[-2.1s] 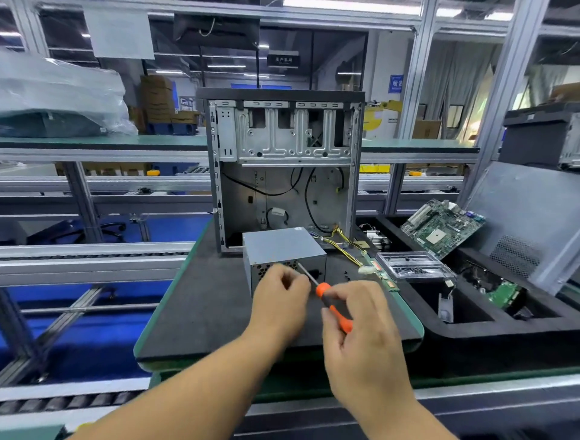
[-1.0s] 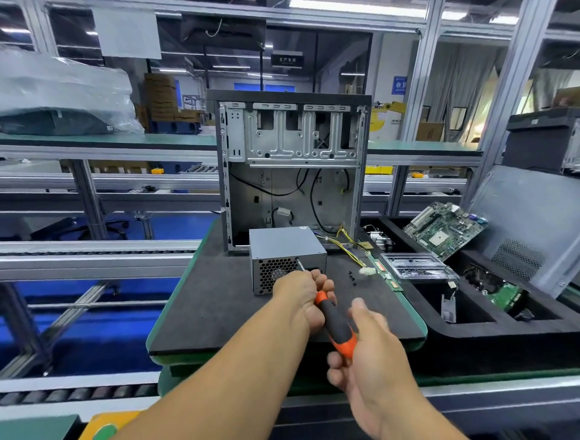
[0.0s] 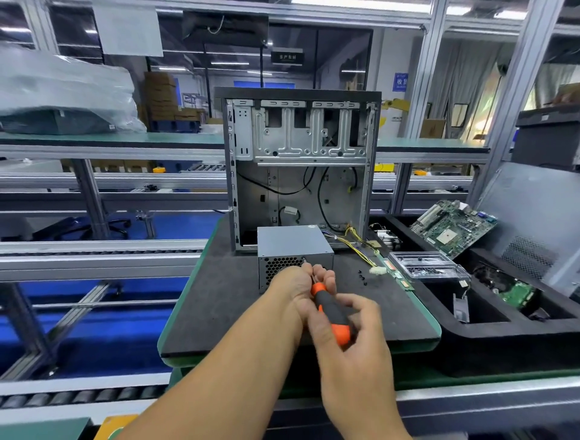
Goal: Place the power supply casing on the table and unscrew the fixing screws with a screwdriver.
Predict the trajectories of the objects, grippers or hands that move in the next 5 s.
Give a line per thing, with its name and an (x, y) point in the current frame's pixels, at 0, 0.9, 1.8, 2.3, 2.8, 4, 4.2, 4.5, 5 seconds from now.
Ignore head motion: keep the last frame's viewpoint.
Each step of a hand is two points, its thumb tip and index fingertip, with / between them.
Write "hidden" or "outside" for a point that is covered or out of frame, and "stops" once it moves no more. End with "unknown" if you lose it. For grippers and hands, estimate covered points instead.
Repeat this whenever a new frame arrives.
orange and black screwdriver: (327, 304) (316, 308) (311, 313) (308, 313) (260, 322) (261, 314) stops
left hand: (311, 264)/(324, 273) (306, 286)/(330, 293) (304, 297)/(338, 308) (302, 302)/(334, 318) (258, 315)/(282, 329) (260, 304)/(276, 326) (259, 307)/(275, 327) (269, 295)/(273, 317) (266, 297)/(271, 324)
right hand: (317, 309)/(332, 298) (359, 271)/(347, 272) (298, 264)/(285, 271) (299, 257)/(288, 263) (289, 271)/(281, 273) (261, 268)/(251, 271) stops

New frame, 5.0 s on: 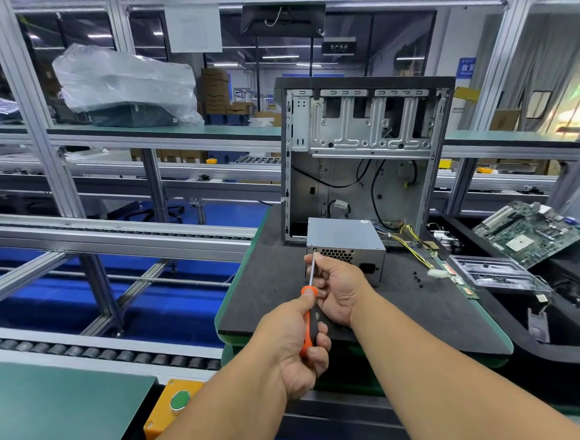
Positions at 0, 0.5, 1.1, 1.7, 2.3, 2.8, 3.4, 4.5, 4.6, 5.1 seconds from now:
left hand: (320, 288)/(324, 316) (319, 287)/(330, 311) (331, 282)/(346, 301) (318, 278)/(344, 291) (317, 282)/(345, 293) (311, 288)/(342, 300) (306, 269)/(344, 300) (309, 274)/(343, 301) (326, 276)/(341, 298) (323, 293)/(334, 310)

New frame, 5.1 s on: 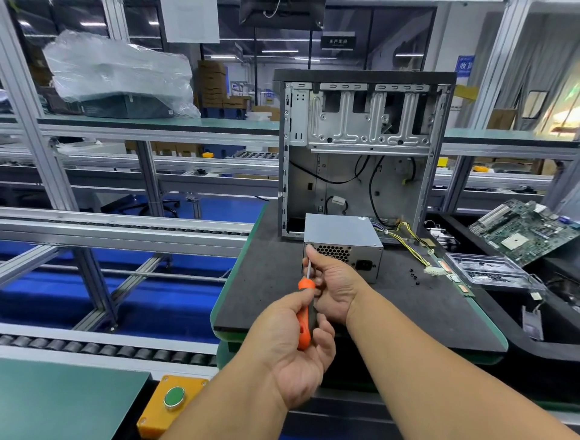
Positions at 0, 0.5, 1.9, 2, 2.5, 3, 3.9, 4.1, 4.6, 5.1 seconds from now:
orange and black screwdriver: (307, 300) (302, 311) (306, 319) (306, 319) (306, 316) (310, 319) (315, 319) (311, 319) (307, 323) (306, 323)
left hand: (321, 290)/(331, 307) (305, 308)/(320, 325) (309, 318)/(312, 332) (309, 319)/(312, 332) (311, 317)/(316, 328) (301, 310)/(330, 325) (299, 318)/(339, 338) (317, 313)/(331, 333) (303, 317)/(324, 333) (293, 326)/(334, 340)
right hand: (304, 249)/(304, 264) (306, 251)/(301, 255) (309, 289)/(315, 293) (308, 291)/(315, 292) (309, 289)/(319, 291) (307, 290)/(312, 298) (303, 287)/(312, 296) stops

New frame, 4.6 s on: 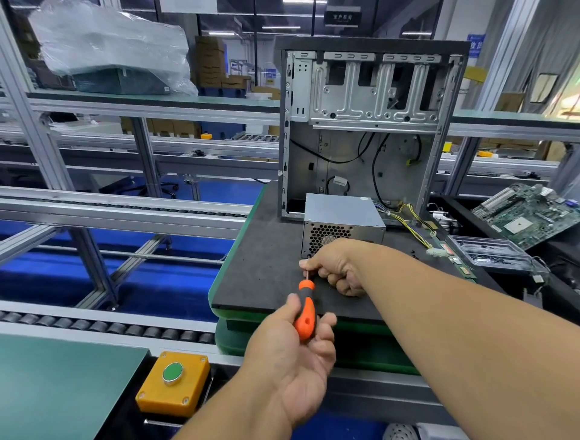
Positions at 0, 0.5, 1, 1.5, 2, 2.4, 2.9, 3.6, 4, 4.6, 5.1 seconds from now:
orange and black screwdriver: (306, 302) (306, 302) (310, 300) (312, 298) (310, 301) (306, 298) (307, 298) (308, 296) (307, 305) (331, 307) (338, 304)
left hand: (302, 295)/(324, 312) (292, 304)/(334, 318) (290, 307)/(339, 319) (288, 304)/(341, 314) (297, 315)/(338, 317) (290, 303)/(336, 313) (286, 293)/(330, 310) (319, 287)/(325, 301) (306, 309)/(327, 324) (323, 312)/(343, 328) (335, 306)/(346, 321)
right hand: (302, 267)/(312, 276) (300, 268)/(315, 274) (301, 266)/(311, 276) (306, 267)/(311, 275) (307, 268)/(312, 276) (302, 268)/(312, 275) (297, 266)/(323, 271) (301, 267)/(315, 273) (322, 251)/(315, 269) (345, 252)/(343, 257) (382, 254)/(378, 251)

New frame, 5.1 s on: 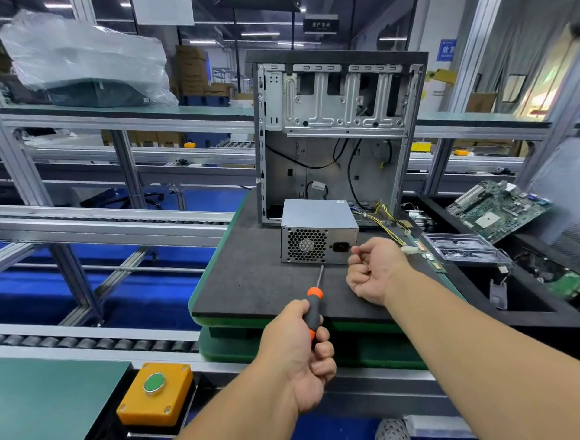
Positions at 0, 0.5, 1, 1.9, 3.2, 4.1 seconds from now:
orange and black screwdriver: (314, 305) (316, 305) (320, 299) (330, 301) (335, 297) (333, 293)
left hand: (310, 307)/(321, 321) (313, 308)/(324, 320) (329, 298)/(322, 320) (310, 303)/(359, 312) (323, 313)/(370, 311) (319, 305)/(366, 311)
right hand: (356, 254)/(353, 251) (323, 273)/(327, 276) (323, 273)/(328, 275) (318, 274)/(327, 278) (318, 270)/(326, 278) (315, 268)/(326, 275)

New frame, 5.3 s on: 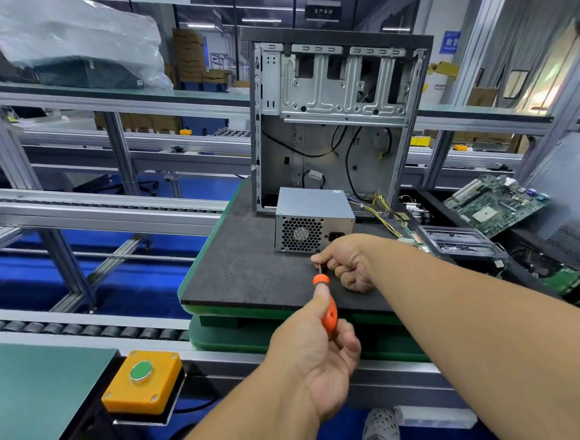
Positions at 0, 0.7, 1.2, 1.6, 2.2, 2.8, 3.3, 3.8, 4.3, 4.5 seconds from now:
orange and black screwdriver: (324, 297) (320, 295) (315, 295) (308, 301) (287, 300) (294, 301) (291, 298) (297, 297) stops
left hand: (329, 281)/(345, 308) (300, 286)/(347, 312) (321, 277)/(329, 307) (303, 302)/(327, 324) (280, 298)/(305, 320) (285, 296)/(311, 321) (284, 294)/(308, 320) (290, 294)/(314, 318) stops
right hand: (312, 264)/(321, 266) (308, 260)/(325, 263) (335, 255)/(329, 259) (326, 258)/(330, 259) (324, 253)/(326, 249) (322, 252)/(330, 245) (322, 255)/(325, 249) (323, 251)/(326, 250) (322, 256)/(326, 250) (316, 253)/(325, 254)

